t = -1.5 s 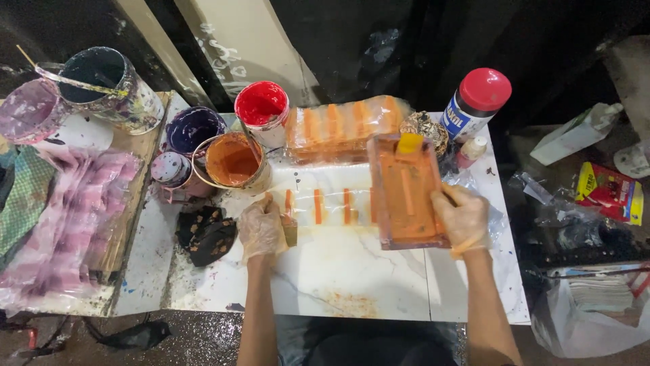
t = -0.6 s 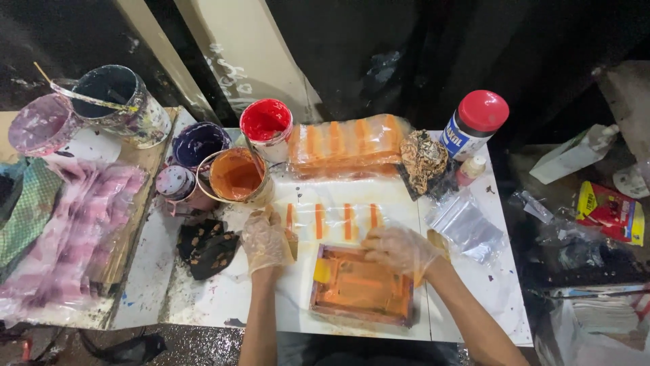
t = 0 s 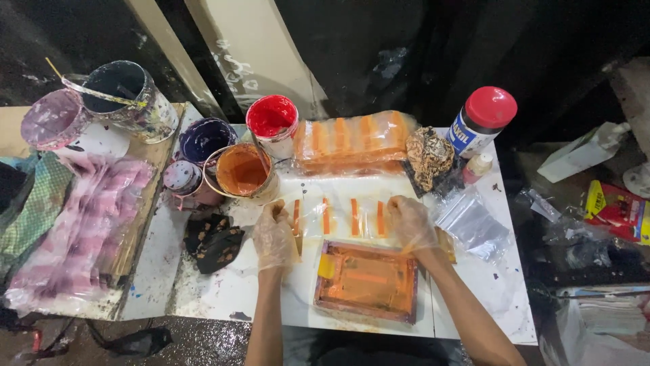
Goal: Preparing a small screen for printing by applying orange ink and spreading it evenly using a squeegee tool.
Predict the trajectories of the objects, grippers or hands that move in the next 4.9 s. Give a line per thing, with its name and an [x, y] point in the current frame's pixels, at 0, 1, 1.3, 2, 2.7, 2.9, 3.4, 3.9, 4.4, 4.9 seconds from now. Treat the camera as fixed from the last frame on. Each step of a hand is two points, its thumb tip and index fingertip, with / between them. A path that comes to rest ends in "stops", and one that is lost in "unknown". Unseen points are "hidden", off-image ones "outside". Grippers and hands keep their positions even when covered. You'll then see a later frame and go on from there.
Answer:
clear plastic sheet with orange stripes: [339, 217] [359, 131] [360, 130] [366, 130] [351, 136] stops
blank clear plastic sheet: hidden hidden hidden hidden hidden hidden hidden hidden [485, 182] [505, 155]
left hand: [284, 213]/[285, 205] [310, 117]/[306, 104] [302, 118]/[306, 91] [341, 112]/[344, 105] [406, 185]/[403, 189] [399, 176]/[402, 174] [446, 167]/[446, 156] [439, 157]/[446, 163] [490, 180]/[469, 140] [506, 156]/[495, 121]
right hand: [387, 212]/[386, 213] [409, 104]/[411, 93] [412, 108]/[410, 99] [404, 86]/[396, 105] [371, 122]/[385, 95] [383, 131]/[375, 138] [460, 168]/[452, 176] [433, 194]/[453, 198] [491, 195]/[489, 191] [495, 201]/[499, 176]

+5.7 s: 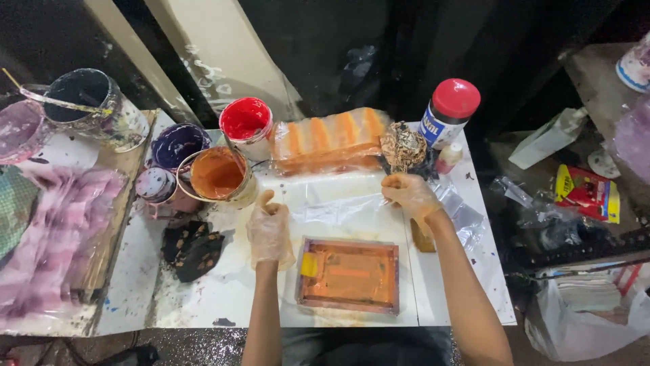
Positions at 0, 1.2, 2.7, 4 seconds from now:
blank clear plastic sheet: [333, 206] [332, 210] [332, 210] [321, 214]
left hand: [285, 208]/[274, 194] [277, 218]/[275, 205] [276, 219]/[276, 207] [270, 214]/[271, 208]
right hand: [381, 193]/[381, 185] [388, 198]/[386, 188] [386, 199]/[388, 191] [358, 227]/[356, 227]

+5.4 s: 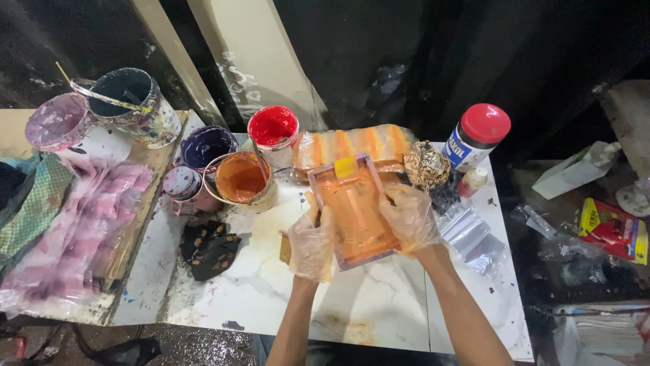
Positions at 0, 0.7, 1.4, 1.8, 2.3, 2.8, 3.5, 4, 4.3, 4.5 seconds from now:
small wooden printing screen with orange ink: [354, 211] [355, 207] [332, 215] [314, 230] stops
small yellow squeegee: [346, 168] [354, 166] [348, 173] [327, 193] [320, 192] [321, 193] [319, 199] [308, 249] [308, 216] [305, 208]
left hand: [329, 210]/[323, 202] [326, 200]/[320, 185] [318, 207]/[308, 187] [297, 222]/[291, 200] [294, 222]/[288, 206] [292, 217]/[285, 221] [283, 215]/[278, 226] [288, 218]/[284, 203] [291, 214]/[283, 227] [292, 213]/[284, 229]
right hand: [381, 200]/[384, 199] [358, 168]/[362, 163] [345, 180]/[347, 173] [325, 196]/[330, 188] [315, 196]/[322, 187] [319, 196]/[326, 187] [319, 204]/[322, 205] [324, 256]/[323, 259] [319, 217]/[319, 225] [317, 206]/[315, 211]

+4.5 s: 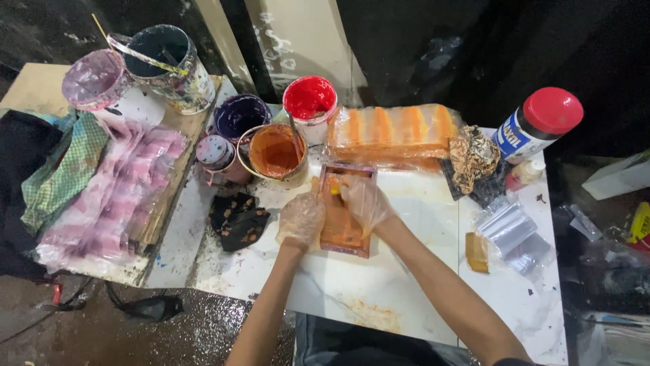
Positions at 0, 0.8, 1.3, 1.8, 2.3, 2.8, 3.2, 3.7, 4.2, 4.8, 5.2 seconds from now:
small yellow squeegee: [335, 188] [349, 185] [333, 226] [335, 190] [348, 235] [343, 196] [330, 225] [339, 201] [350, 210] [328, 232] [333, 186]
left hand: [325, 193]/[315, 209] [323, 199]/[312, 213] [321, 194]/[317, 187] [323, 190]/[315, 200] [321, 193]/[314, 198] [324, 192]/[314, 199] [319, 197]/[316, 182] stops
right hand: [348, 187]/[345, 192] [358, 192]/[357, 197] [341, 233]/[342, 234] [343, 191]/[343, 195] [358, 237]/[363, 243] [347, 200]/[350, 208] [336, 226]/[339, 230] [353, 208]/[348, 211] [350, 215]/[351, 211] [340, 241]/[340, 248] [349, 189]/[340, 194]

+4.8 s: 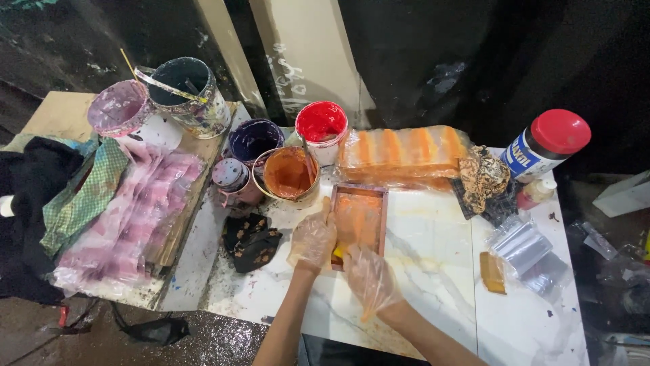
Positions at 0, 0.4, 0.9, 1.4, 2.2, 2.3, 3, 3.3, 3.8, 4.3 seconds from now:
small yellow squeegee: [339, 251] [344, 205] [357, 264] [356, 214] [344, 210] [347, 223] [358, 265] [365, 201] [365, 190] [365, 190]
left hand: [330, 215]/[326, 201] [331, 216]/[327, 201] [331, 215]/[327, 201] [331, 215]/[327, 202] [330, 216]/[327, 202] [331, 215]/[327, 201] [330, 214]/[325, 198] [331, 215]/[326, 200] [334, 215]/[328, 202] [335, 217]/[326, 223]
right hand: [351, 261]/[351, 267] [359, 208]/[351, 213] [375, 266]/[367, 265] [362, 223]/[363, 230] [356, 212]/[352, 219] [360, 226]/[356, 232] [379, 283]/[373, 270] [369, 211]/[370, 208] [390, 200]/[396, 182] [389, 205]/[397, 184]

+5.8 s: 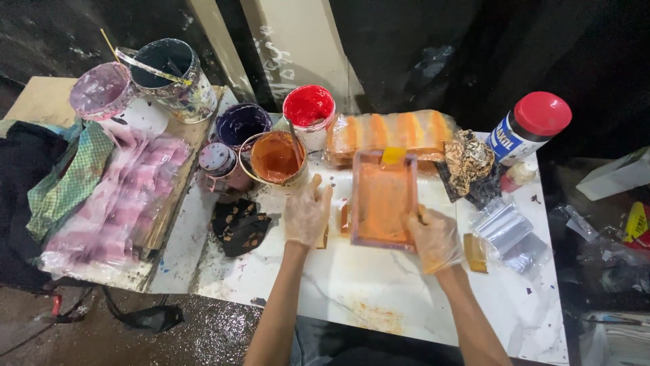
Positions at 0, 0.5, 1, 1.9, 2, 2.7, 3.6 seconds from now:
small wooden printing screen with orange ink: [384, 200] [370, 214] stops
small yellow squeegee: [393, 157] [379, 172] [376, 175] [376, 175] [376, 175] [372, 188] [367, 193]
left hand: [329, 186]/[322, 178] [330, 196]/[320, 183] [330, 198]/[319, 185] [332, 199]/[330, 197] [346, 210]/[340, 202] stops
right hand: [413, 213]/[415, 211] [395, 229]/[400, 225] [393, 229]/[397, 229] [395, 192]/[399, 181] [385, 175]/[381, 163] [377, 195]/[377, 192] [369, 204]/[365, 202]

